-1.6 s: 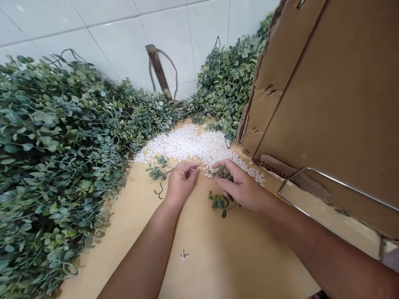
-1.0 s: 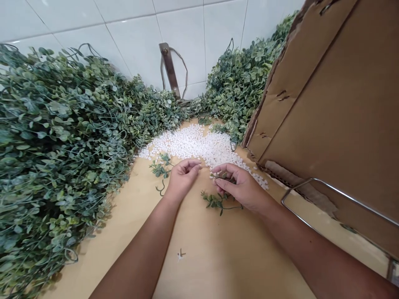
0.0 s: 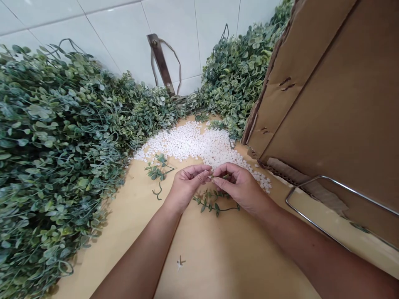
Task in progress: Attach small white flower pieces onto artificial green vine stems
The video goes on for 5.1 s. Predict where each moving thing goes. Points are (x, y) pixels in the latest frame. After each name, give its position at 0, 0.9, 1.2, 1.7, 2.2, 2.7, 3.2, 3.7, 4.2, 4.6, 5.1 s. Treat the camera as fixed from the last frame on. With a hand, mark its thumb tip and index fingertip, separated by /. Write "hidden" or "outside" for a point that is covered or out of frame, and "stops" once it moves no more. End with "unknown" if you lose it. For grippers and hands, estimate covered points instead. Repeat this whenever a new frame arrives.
green artificial vine sprig: (216, 198) (216, 197) (216, 197) (217, 197) (218, 197) (216, 198) (218, 198) (220, 192) (224, 198) (211, 196) (224, 193)
small white flower piece: (210, 172) (213, 173) hidden hidden hidden hidden hidden hidden (229, 190) stops
left hand: (213, 173)/(210, 168) (214, 175)/(211, 168) (215, 176)/(212, 170) (216, 178)/(212, 171) (218, 180)/(215, 175) (217, 174)/(214, 170) (218, 177)/(215, 173) (212, 183)/(213, 177) (212, 187)/(214, 187) (211, 178)/(210, 171) (208, 177)/(215, 178)
right hand: (214, 179)/(215, 177) (216, 176)/(218, 176) (216, 176)/(218, 176) (216, 177)/(218, 177) (217, 178)/(219, 179) (215, 177)/(216, 176) (215, 177)/(217, 178) (219, 170)/(222, 168) (216, 181)/(226, 184) (214, 184)/(214, 190) (218, 175)/(222, 182)

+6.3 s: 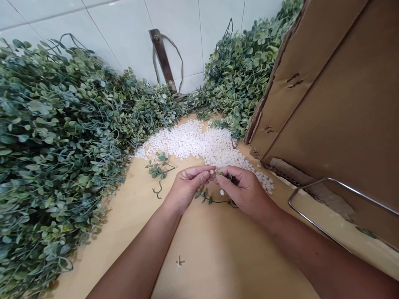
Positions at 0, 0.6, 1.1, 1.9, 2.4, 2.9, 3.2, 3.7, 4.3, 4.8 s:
green artificial vine sprig: (219, 192) (219, 191) (219, 192) (220, 193) (219, 188) (211, 217) (217, 206) (219, 200) (220, 195) (220, 190)
small white flower piece: (222, 193) (222, 192) (222, 193) (220, 193) (223, 184) (189, 216) (202, 205) (204, 195) (205, 187) (206, 179)
left hand: (214, 173)/(213, 168) (216, 174)/(214, 169) (218, 176)/(216, 171) (223, 178)/(218, 175) (206, 183)/(207, 176) (206, 194)/(210, 185) (213, 180)/(213, 170) (207, 176)/(214, 172) (212, 171)/(209, 164) (212, 171)/(209, 167)
right hand: (217, 177)/(218, 187) (219, 177)/(220, 186) (220, 178)/(219, 187) (218, 180)/(223, 190) (220, 170)/(219, 179) (222, 173)/(221, 186) (209, 186)/(209, 187) (211, 183)/(219, 191) (212, 181)/(219, 189) (215, 175)/(218, 182)

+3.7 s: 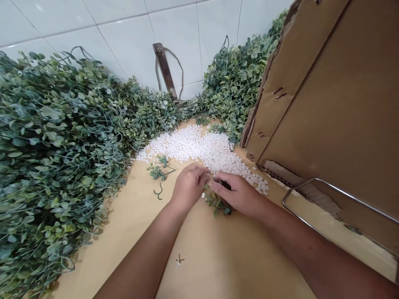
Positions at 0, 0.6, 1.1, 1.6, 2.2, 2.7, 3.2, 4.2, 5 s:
green artificial vine sprig: (217, 199) (218, 195) (217, 190) (218, 189) (217, 189) (216, 193) (218, 199) (219, 202) (222, 218)
small white flower piece: (203, 195) (204, 187) (205, 180) (207, 177) (208, 177) (204, 184) (204, 199) (205, 198) (203, 218)
left hand: (206, 178)/(212, 174) (211, 172)/(208, 166) (210, 173)/(208, 169) (210, 172)/(207, 167) (210, 172)/(207, 167) (212, 175)/(208, 170) (214, 174)/(210, 171) (216, 176)/(211, 173) (210, 175)/(212, 170)
right hand: (210, 183)/(217, 192) (211, 182)/(217, 189) (213, 176)/(216, 183) (214, 173)/(223, 184) (214, 172)/(221, 183) (213, 177)/(218, 187) (210, 177)/(217, 188) (213, 177)/(216, 189) (221, 201)/(231, 212)

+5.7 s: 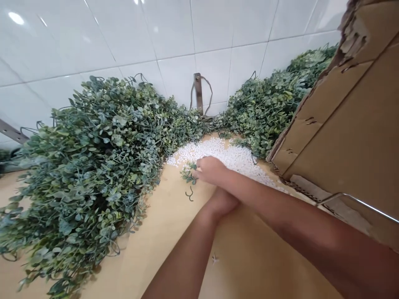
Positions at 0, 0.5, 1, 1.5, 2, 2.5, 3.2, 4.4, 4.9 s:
green artificial vine sprig: (190, 173) (230, 160) (262, 219) (263, 217) (264, 216) (267, 214) (270, 207) (270, 211) (266, 207)
small white flower piece: hidden hidden hidden hidden (241, 176) (244, 175) (253, 181) hidden hidden
right hand: (198, 173)/(199, 174) (224, 165)/(226, 166) (249, 209)/(248, 203) (245, 197)/(250, 202) (246, 197)/(246, 192) (252, 195)/(250, 197) (260, 185)/(258, 188) (255, 189)/(255, 189) (256, 188)/(252, 187)

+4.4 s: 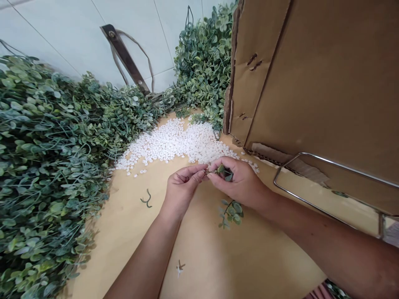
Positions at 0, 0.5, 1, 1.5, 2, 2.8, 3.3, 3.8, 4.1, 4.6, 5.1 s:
green artificial vine sprig: (228, 199) (224, 195) (225, 195) (220, 192) (220, 193) (224, 189) (238, 175) (241, 176) (243, 176) (246, 205) (238, 200)
small white flower piece: hidden hidden hidden hidden hidden (208, 166) (231, 142) (233, 137) (235, 136) (273, 232) (271, 226)
left hand: (209, 172)/(205, 166) (209, 172)/(204, 167) (209, 172)/(206, 167) (209, 169)/(206, 166) (208, 170)/(204, 168) (202, 168)/(205, 171) (222, 187)/(223, 188) (220, 183)/(219, 180) (224, 185)/(221, 181) (214, 182)/(212, 177) (199, 172)/(199, 169)
right hand: (211, 176)/(211, 175) (213, 173)/(208, 173) (213, 171)/(208, 171) (208, 169)/(208, 169) (206, 170)/(207, 169) (211, 161)/(212, 162) (234, 145)/(231, 144) (238, 141)/(236, 140) (239, 138)/(239, 137) (211, 176)/(213, 173) (213, 171)/(214, 175)

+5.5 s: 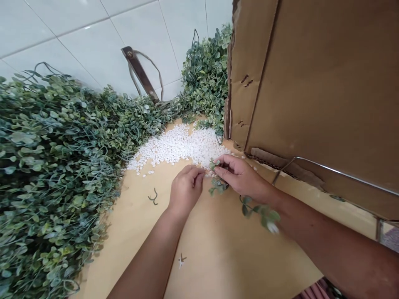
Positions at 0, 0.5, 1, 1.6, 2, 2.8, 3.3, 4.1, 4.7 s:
green artificial vine sprig: (240, 197) (242, 204) (233, 213) (230, 212) (230, 212) (229, 214) (217, 207) (221, 207) (236, 204)
small white flower piece: (273, 228) (269, 236) (241, 254) (225, 250) (224, 250) (223, 256) (203, 236) (214, 227) (244, 223)
left hand: (202, 175)/(207, 175) (202, 175)/(206, 176) (208, 173)/(206, 168) (211, 176)/(207, 171) (210, 175)/(207, 171) (212, 177)/(209, 173) (215, 187)/(213, 188) (201, 177)/(205, 173) (202, 171)/(201, 170)
right hand: (213, 170)/(214, 171) (208, 176)/(216, 183) (207, 178)/(216, 189) (212, 179)/(225, 187) (212, 180)/(224, 188) (210, 180)/(221, 187) (206, 184)/(214, 182) (212, 185)/(216, 188) (211, 180)/(221, 186)

